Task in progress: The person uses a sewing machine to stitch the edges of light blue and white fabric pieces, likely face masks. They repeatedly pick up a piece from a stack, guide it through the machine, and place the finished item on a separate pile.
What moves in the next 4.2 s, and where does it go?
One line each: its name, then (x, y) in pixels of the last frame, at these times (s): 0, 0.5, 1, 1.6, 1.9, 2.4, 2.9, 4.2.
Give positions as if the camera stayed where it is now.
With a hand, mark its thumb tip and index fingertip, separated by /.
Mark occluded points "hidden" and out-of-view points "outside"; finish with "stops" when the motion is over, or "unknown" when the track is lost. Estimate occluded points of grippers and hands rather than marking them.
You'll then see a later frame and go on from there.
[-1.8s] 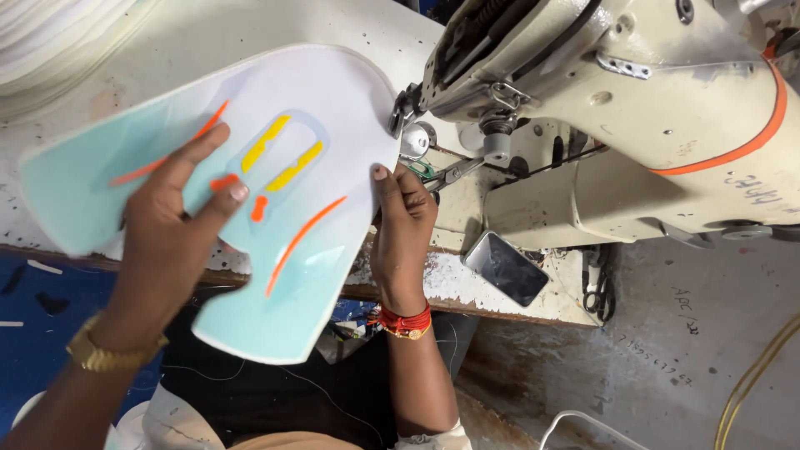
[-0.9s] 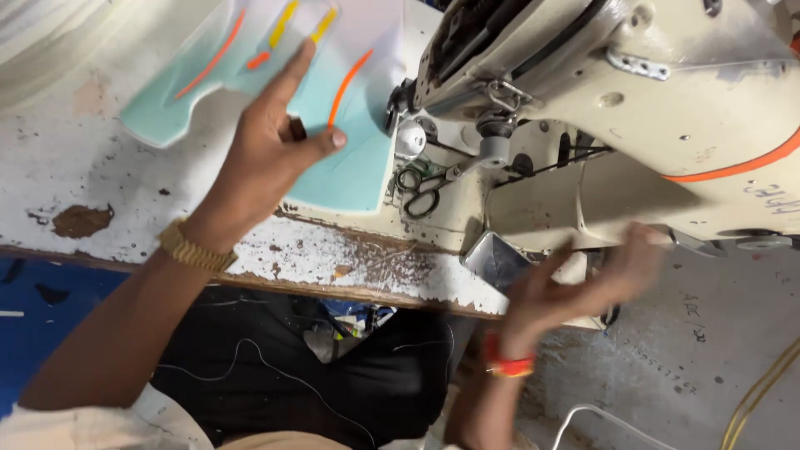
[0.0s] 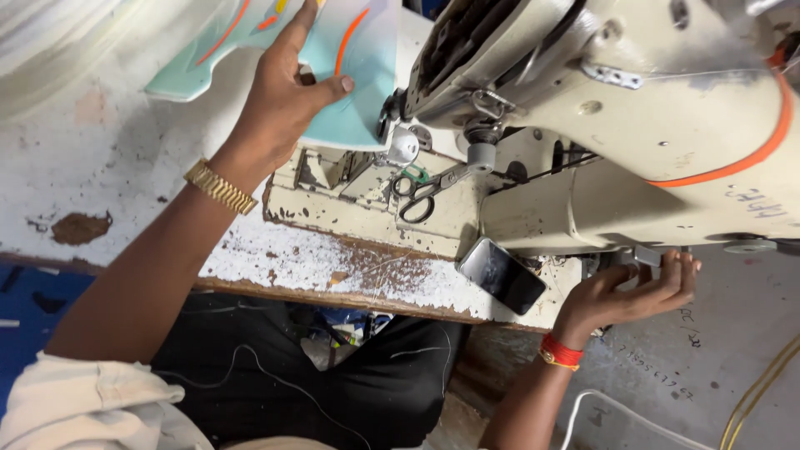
light blue and white fabric piece: (306, 27) (323, 79) (323, 79) (323, 79) (323, 79) (323, 79) (323, 79) (336, 53)
light blue and white fabric piece: hidden outside outside (207, 257) (266, 289) (272, 248) (264, 235) (271, 198)
left hand: (352, 82)/outside (218, 82)/(204, 33) outside (268, 372)/(254, 340) (314, 256)/(294, 176) (338, 191)/(342, 124) (336, 176)/(344, 113) (355, 134)/(368, 82)
right hand: (630, 279)/(668, 250) (362, 274)/(368, 242) (362, 268)/(365, 242) (289, 227)/(279, 222) (341, 272)/(326, 257) (361, 226)/(338, 225) (359, 214)/(335, 213) (416, 134)/(412, 121)

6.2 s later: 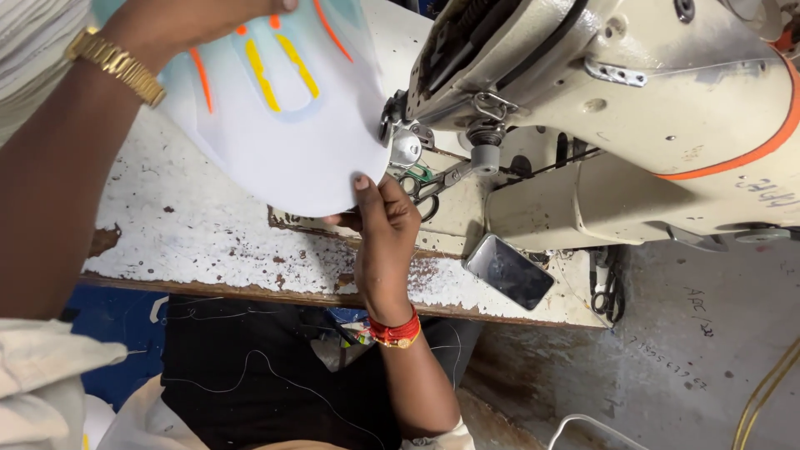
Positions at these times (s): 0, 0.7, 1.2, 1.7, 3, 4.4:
light blue and white fabric piece: (275, 69) (213, 166) (265, 181) (284, 114) (324, 65) (324, 59)
light blue and white fabric piece: hidden hidden hidden hidden outside (90, 184)
left hand: (288, 8)/(279, 7) (212, 164)/(204, 105) (270, 208)/(247, 147) (338, 195)/(312, 101) (347, 102)/(337, 63) (162, 337)/(172, 308)
right hand: (366, 178)/(345, 179) (370, 168)/(353, 179) (374, 189)/(364, 208) (371, 193)/(365, 222) (406, 251)/(427, 217) (286, 246)/(267, 224)

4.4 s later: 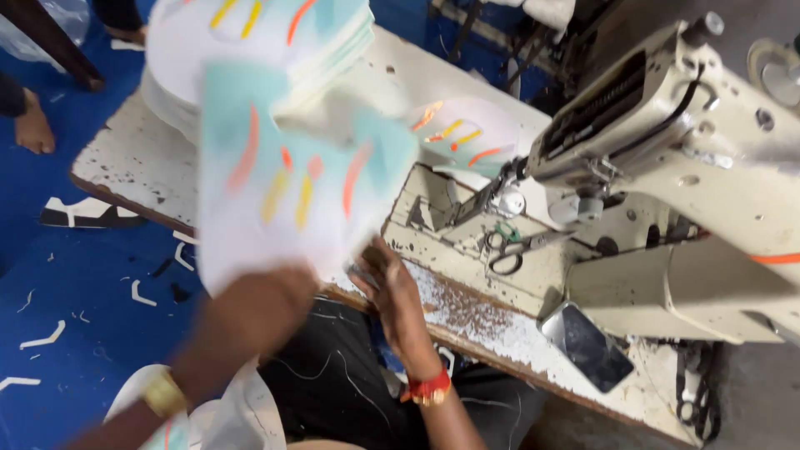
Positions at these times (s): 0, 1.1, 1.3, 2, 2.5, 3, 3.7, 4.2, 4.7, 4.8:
light blue and white fabric piece: (458, 135) (458, 135) (458, 135) (458, 135) (473, 106) hidden hidden hidden hidden hidden
light blue and white fabric piece: (294, 188) (392, 266) (392, 259) (398, 226) (405, 215) (401, 241) (400, 186) (427, 138) (382, 142) (369, 160)
left hand: (292, 311)/(307, 290) (454, 231)/(465, 175) (458, 224)/(472, 171) (477, 184)/(488, 146) (485, 178)/(494, 139) (429, 218)/(451, 160) (447, 158)/(462, 118) unknown
right hand: (392, 266)/(377, 247) (466, 248)/(447, 243) (469, 243)/(451, 237) (526, 204)/(530, 199) (497, 186)/(500, 157) (512, 224)/(493, 227) (433, 273)/(419, 274) (458, 223)/(448, 222) (462, 217)/(448, 220) (465, 218)/(450, 224)

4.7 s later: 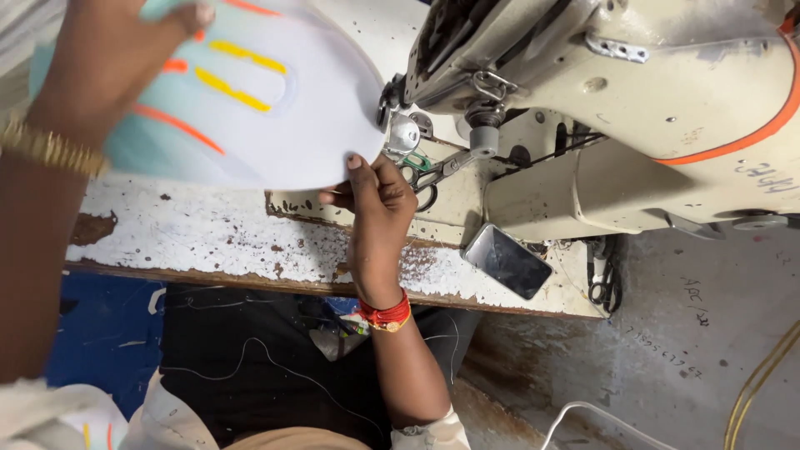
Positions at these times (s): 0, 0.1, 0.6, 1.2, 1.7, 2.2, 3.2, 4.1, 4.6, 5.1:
light blue and white fabric piece: (222, 75) (212, 105) (254, 173) (287, 103) (283, 36) (284, 41) (328, 52) stops
light blue and white fabric piece: hidden hidden hidden hidden hidden hidden hidden (289, 260) (288, 233) (284, 204)
right hand: (360, 159)/(344, 166) (363, 160)/(348, 170) (370, 156)/(356, 171) (381, 166)/(365, 165) (645, 253)/(684, 219) (634, 236)/(671, 215) (352, 255)/(356, 224) (361, 234)/(344, 225) (369, 202)/(350, 194) (380, 187)/(356, 188)

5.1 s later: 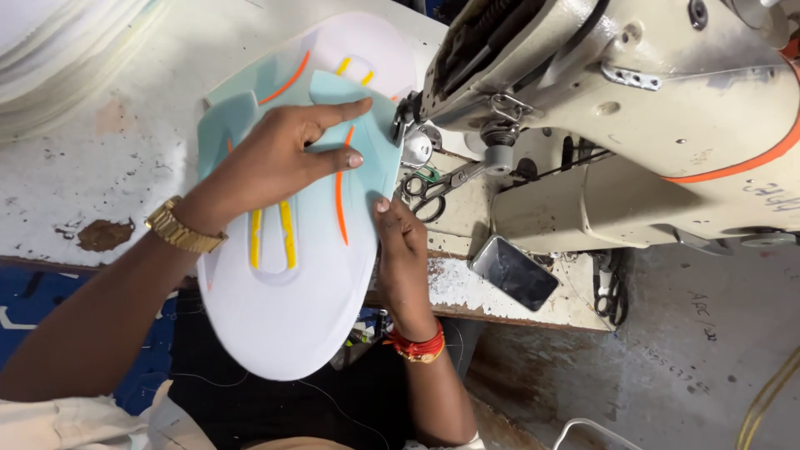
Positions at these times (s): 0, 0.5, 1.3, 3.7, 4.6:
light blue and white fabric piece: (288, 219) (285, 200) (287, 205) (223, 106) (285, 146)
left hand: (358, 163)/(367, 103) (363, 145)/(376, 88) (362, 142)/(371, 83) (202, 56)/outside (321, 216)/(298, 134)
right hand: (384, 203)/(360, 203) (436, 134)/(445, 114) (396, 144)/(403, 124) (368, 176)/(351, 178) (378, 185)/(360, 210)

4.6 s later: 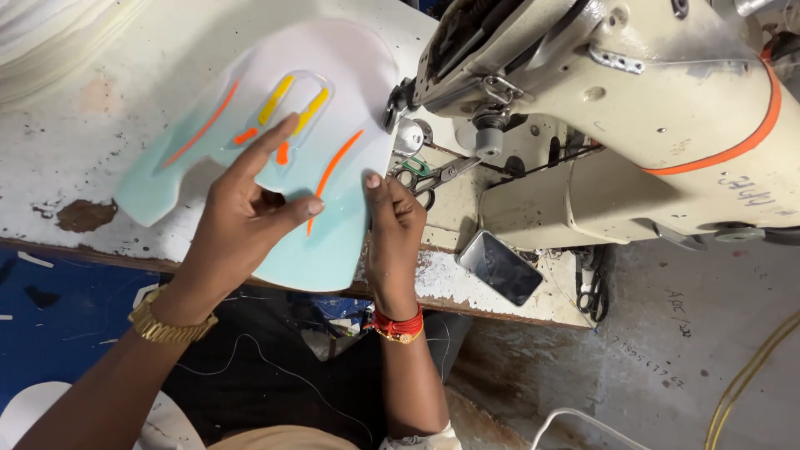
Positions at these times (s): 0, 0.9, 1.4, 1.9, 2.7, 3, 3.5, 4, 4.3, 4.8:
light blue and white fabric piece: (285, 135) (303, 23) (311, 45) (340, 57) (340, 57) (340, 57) (340, 57) (340, 57) (340, 57) (338, 40)
light blue and white fabric piece: hidden hidden hidden outside (223, 234) (265, 253) (299, 240) (282, 222) (288, 193) (294, 197)
left hand: (320, 205)/(298, 122) (351, 62)/outside (347, 77)/(325, 11) (6, 66)/outside (258, 355)/(259, 330) (312, 260)/(278, 180) (355, 189)/(355, 115) (355, 164)/(363, 101) (367, 129)/(375, 69) (369, 134)/(376, 79)
right hand: (377, 176)/(359, 201) (626, 260)/(652, 233) (544, 230)/(565, 212) (363, 250)/(369, 224) (306, 210)/(286, 195) (330, 245)/(322, 235) (372, 214)/(350, 214) (371, 196)/(347, 189) (425, 181)/(394, 188) (412, 135)/(406, 123)

